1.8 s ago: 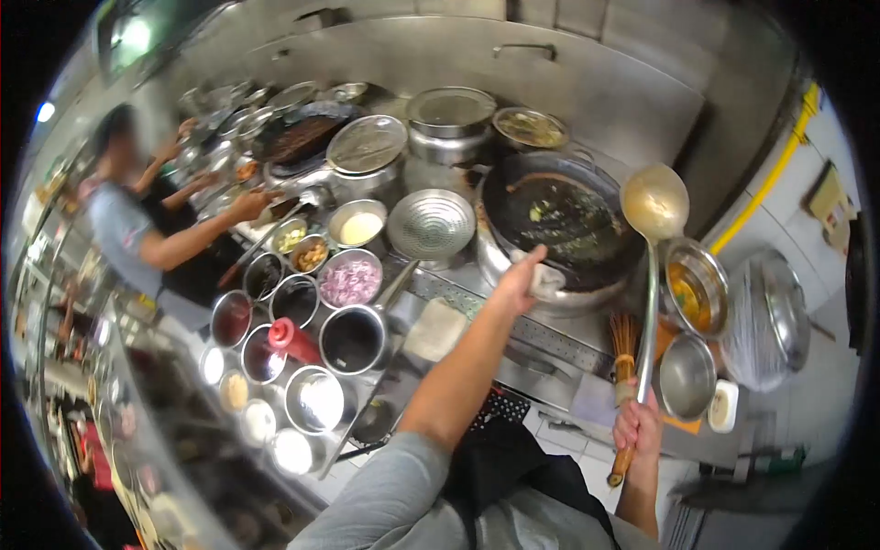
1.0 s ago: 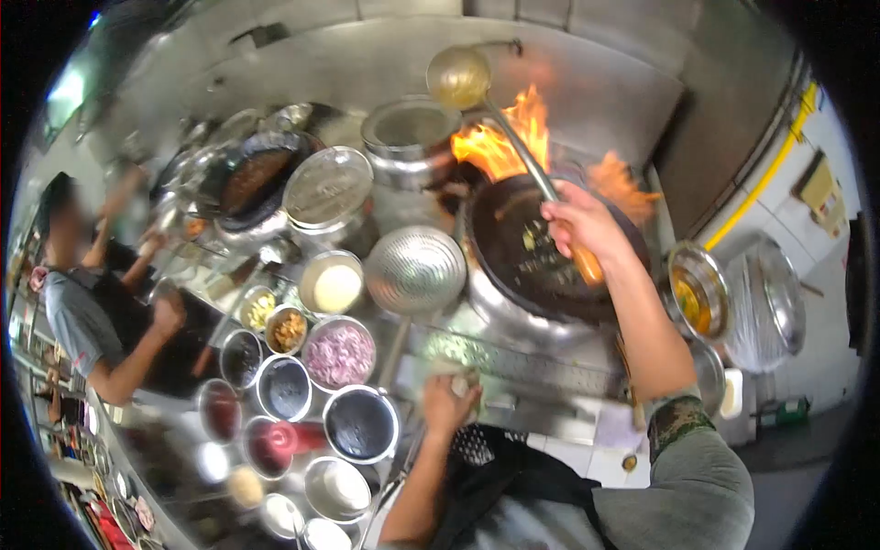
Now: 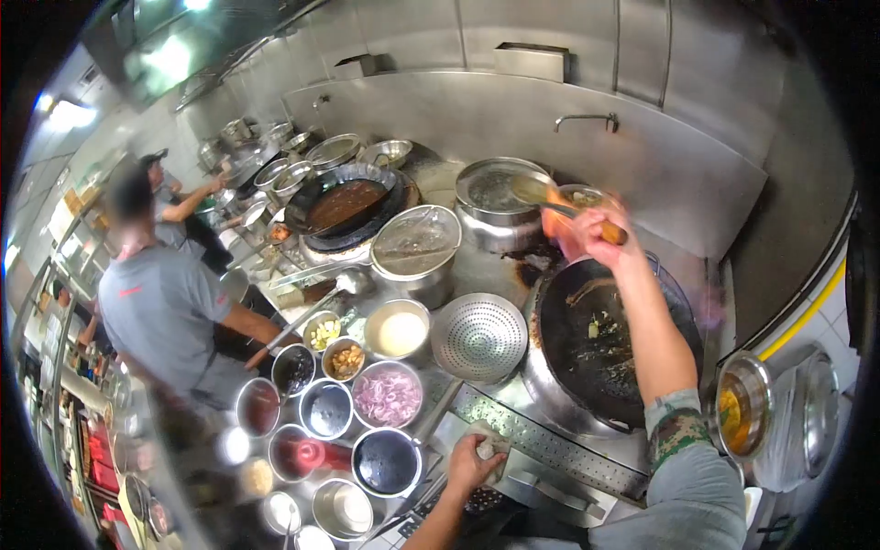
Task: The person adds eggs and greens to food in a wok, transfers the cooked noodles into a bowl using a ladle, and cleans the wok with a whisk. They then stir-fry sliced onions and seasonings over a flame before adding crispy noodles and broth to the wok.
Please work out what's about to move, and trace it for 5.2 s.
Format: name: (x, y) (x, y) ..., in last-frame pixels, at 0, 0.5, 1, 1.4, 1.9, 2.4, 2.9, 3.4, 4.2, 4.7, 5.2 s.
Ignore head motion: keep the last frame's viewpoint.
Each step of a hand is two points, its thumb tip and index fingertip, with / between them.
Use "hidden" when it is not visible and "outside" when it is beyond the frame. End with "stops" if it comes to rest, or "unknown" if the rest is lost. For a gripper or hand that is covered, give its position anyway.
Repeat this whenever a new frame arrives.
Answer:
long steel ladle with wooden handle: (561, 206) (666, 329) (685, 264) (547, 206) (563, 223) (574, 425) (555, 410) (593, 390) (603, 358) (576, 343) (611, 335)
bamboo wok whisk: (657, 481) (657, 481) (657, 481) (657, 481) (657, 481) (654, 486) (651, 490) (709, 377) (656, 333) (680, 318) (700, 338)
left hand: (504, 454)/(483, 438) (585, 454)/(577, 424) (630, 436)/(622, 432) (545, 462)/(535, 432) (471, 492)/(460, 472) (608, 421)/(631, 416) (550, 409)/(546, 404) (574, 387)/(556, 379) (582, 361)/(565, 343) (510, 367)/(508, 353) (545, 392)/(537, 381)
right hand: (593, 210)/(593, 211) (690, 343)/(693, 354) (699, 328)/(692, 301) (549, 234)/(547, 235) (620, 232)/(625, 235) (594, 444)/(599, 434) (626, 484)/(627, 466) (718, 442)/(726, 414) (672, 368)/(671, 360) (711, 377)/(715, 356) (729, 387)/(726, 371)

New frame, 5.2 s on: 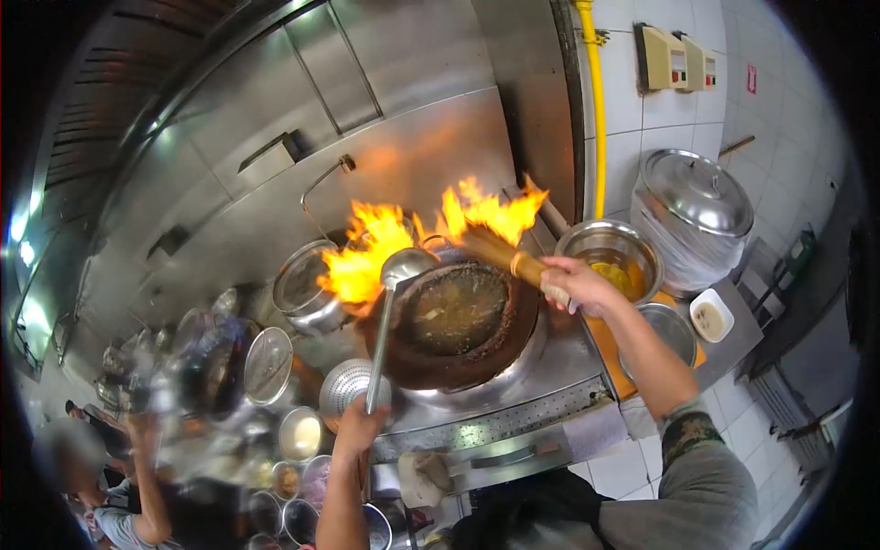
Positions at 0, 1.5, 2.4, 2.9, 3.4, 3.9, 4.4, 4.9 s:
long steel ladle with wooden handle: (382, 337) (598, 258) stops
off-white cloth: (425, 477) (425, 477) (425, 477) (425, 477) (426, 475) (426, 470) (453, 374) (461, 368)
bamboo wok whisk: (512, 260) (437, 296) (412, 331) (475, 297) (466, 295) (417, 305) (474, 275) (460, 289)
left hand: (387, 405)/(379, 402) (461, 450)/(438, 427) (468, 392)/(457, 390) (429, 440)/(402, 417) (427, 479)/(404, 472) (406, 459)/(420, 447) (443, 370)/(451, 369) (453, 367)/(458, 364)
right hand: (541, 278)/(535, 267) (457, 296)/(464, 286) (440, 334)/(436, 320) (504, 293)/(504, 282) (483, 291)/(480, 278) (441, 309)/(442, 296) (496, 274)/(487, 262) (473, 285)/(472, 279)

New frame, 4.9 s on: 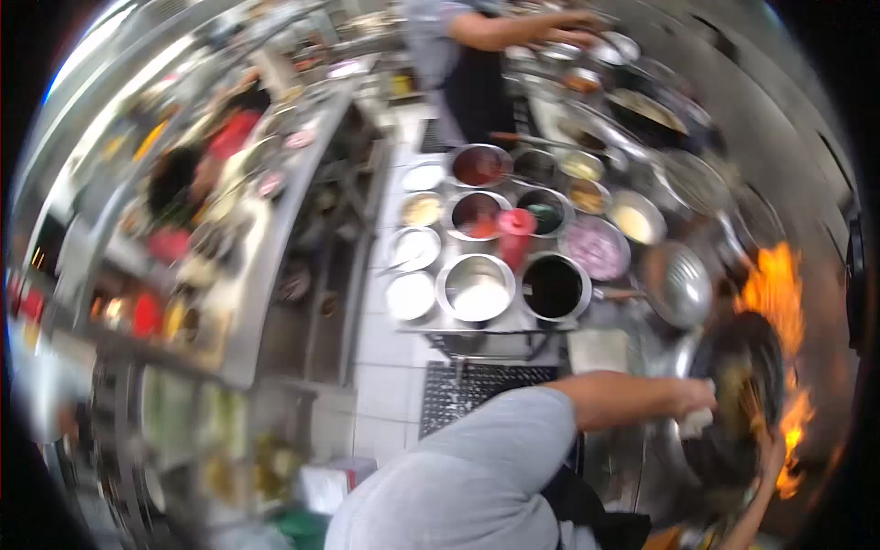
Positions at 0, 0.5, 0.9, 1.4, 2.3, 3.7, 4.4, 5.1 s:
black wok: (736, 399) (752, 364) (782, 266) (793, 216) (796, 263) (764, 369) (764, 369) (757, 414)
long steel ladle with wooden handle: (721, 549) (721, 549) (721, 549) (721, 549) (721, 549) (827, 275) (788, 258) (775, 492)
off-white cloth: (697, 410) (706, 354) (740, 274) (775, 220) (766, 248) (610, 355) (615, 354) (605, 354)
bamboo wok whisk: (755, 412) (721, 525) (640, 521) (628, 517) (643, 521) stops
left hand: (711, 409)/(711, 414) (716, 348)/(715, 355) (746, 263)/(748, 267) (783, 215)/(775, 211) (779, 229)/(777, 235) (621, 371)/(613, 347) (627, 369)/(622, 344) (706, 456)/(714, 446)
right hand: (761, 431)/(763, 429) outside (619, 546)/(620, 549) (606, 537)/(608, 545) outside (813, 310)/(823, 298) (809, 277)/(807, 277) (757, 538)/(761, 526)

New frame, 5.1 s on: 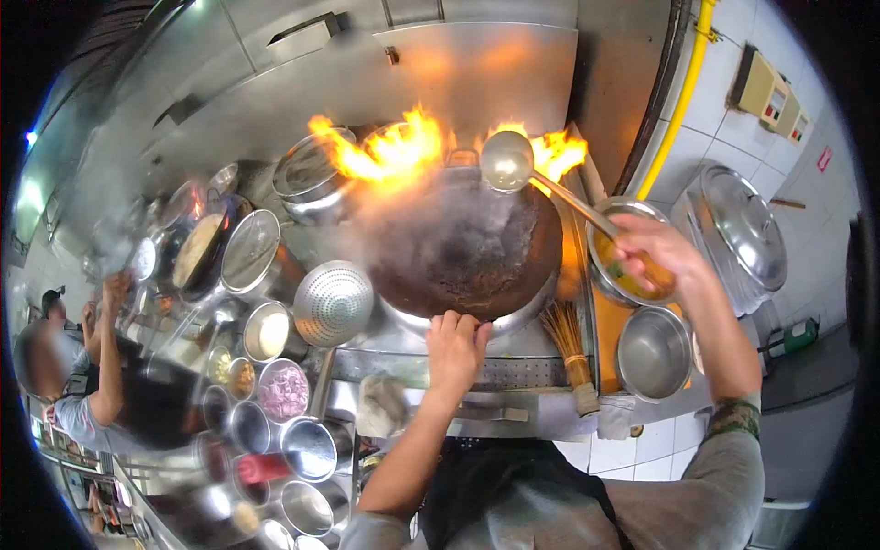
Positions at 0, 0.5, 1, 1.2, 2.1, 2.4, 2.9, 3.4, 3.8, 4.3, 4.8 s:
black wok: (461, 247) (464, 249) (431, 270) (432, 268) (426, 252) (425, 264) (444, 249) (452, 237) (420, 170) (433, 179) (455, 248)
long steel ladle with wooden handle: (571, 201) (648, 251) (637, 253) stops
bamboo wok whisk: (572, 355) (572, 355) (566, 353) hidden hidden hidden (449, 229) (576, 167) (676, 277) (687, 279) (527, 123)
left hand: (487, 332)/(478, 322) (469, 332)/(457, 333) (483, 331)/(468, 325) (488, 322)/(476, 315) (502, 305)/(494, 293) (501, 309)/(493, 302) (482, 328)/(468, 328) (473, 333)/(446, 338) (373, 195)/(348, 212) (409, 207)/(380, 224) (491, 334)/(472, 335)
right hand: (622, 243)/(610, 226) (692, 320)/(683, 288) (542, 401)/(545, 386) (508, 382)/(513, 362) (474, 245)/(489, 231) (468, 235)/(476, 229) (475, 253)/(467, 235) (611, 205)/(607, 173) (711, 352)/(716, 304) (712, 348)/(711, 303) (536, 167)/(546, 146)

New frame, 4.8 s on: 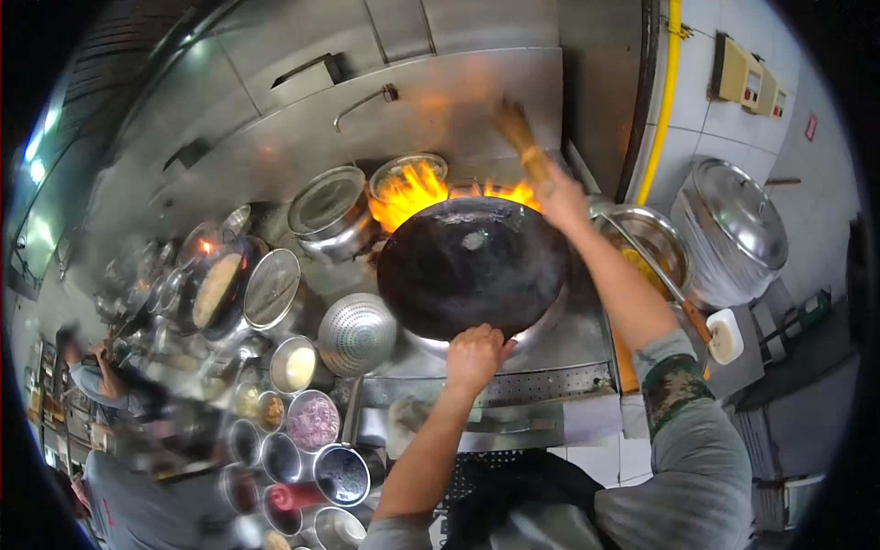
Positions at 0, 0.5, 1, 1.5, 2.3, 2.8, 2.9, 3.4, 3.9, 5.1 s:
black wok: (472, 269) (470, 267) (473, 267) (471, 266) (411, 205) (468, 273) (469, 274) (473, 270) stops
long steel ladle with wooden handle: (646, 258) (646, 258) (646, 258) (646, 258) (646, 258) (642, 249) (651, 251) (680, 300) (653, 292) (630, 271)
bamboo wok whisk: (525, 146) (477, 261) (526, 192) (495, 255) (572, 350) (578, 356) stops
left hand: (512, 346)/(495, 349) (509, 350)/(492, 347) (508, 352)/(490, 348) (513, 349)/(492, 346) (379, 214)/(361, 238) (509, 351)/(490, 357) (513, 352)/(496, 357) (511, 356)/(501, 334) (499, 354)/(487, 340) (429, 510)/(415, 499)
right hand: (538, 186)/(545, 165) (502, 275)/(497, 263) (532, 237)/(532, 223) (514, 275)/(502, 260) (585, 389)/(600, 359) (676, 298)/(674, 277) (675, 307)/(674, 286) (681, 348)/(688, 321) (681, 357)/(671, 329) (321, 425)/(303, 410)

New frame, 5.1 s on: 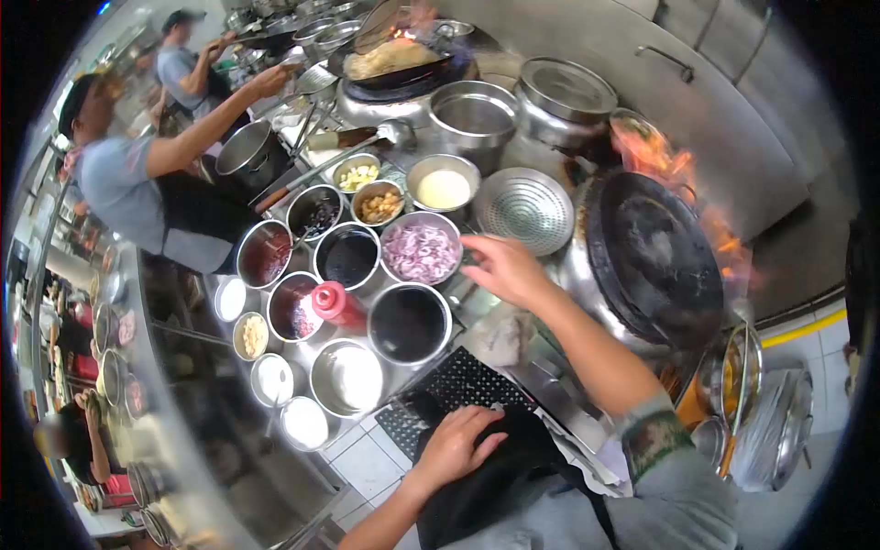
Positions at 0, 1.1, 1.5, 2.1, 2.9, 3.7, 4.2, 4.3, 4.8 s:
long steel ladle with wooden handle: (743, 385) (743, 385) (743, 385) (743, 385) (743, 385) (743, 385) (743, 385) (749, 384) (780, 375)
handful of sliced red onions: hidden (443, 225) (583, 177) (665, 262) stops
small steel ingredient bowl: hidden hidden hidden hidden (128, 485) (126, 469) (288, 348) (449, 300) (718, 206)
left hand: (503, 438)/(498, 417) (398, 432)/(392, 418) (444, 432)/(438, 416) (459, 445)/(454, 432) (155, 496)/(160, 494) (142, 486)/(142, 483) (268, 403)/(267, 383) (392, 355)/(390, 334) (681, 226)/(684, 214)
right hand: (471, 270)/(463, 239) (432, 225)/(432, 214) (593, 165)/(589, 158) (579, 180)/(573, 177) (463, 215)/(460, 203) (603, 174)/(599, 165) (744, 393)/(754, 385) (735, 425)/(744, 419) (746, 448)/(757, 430)

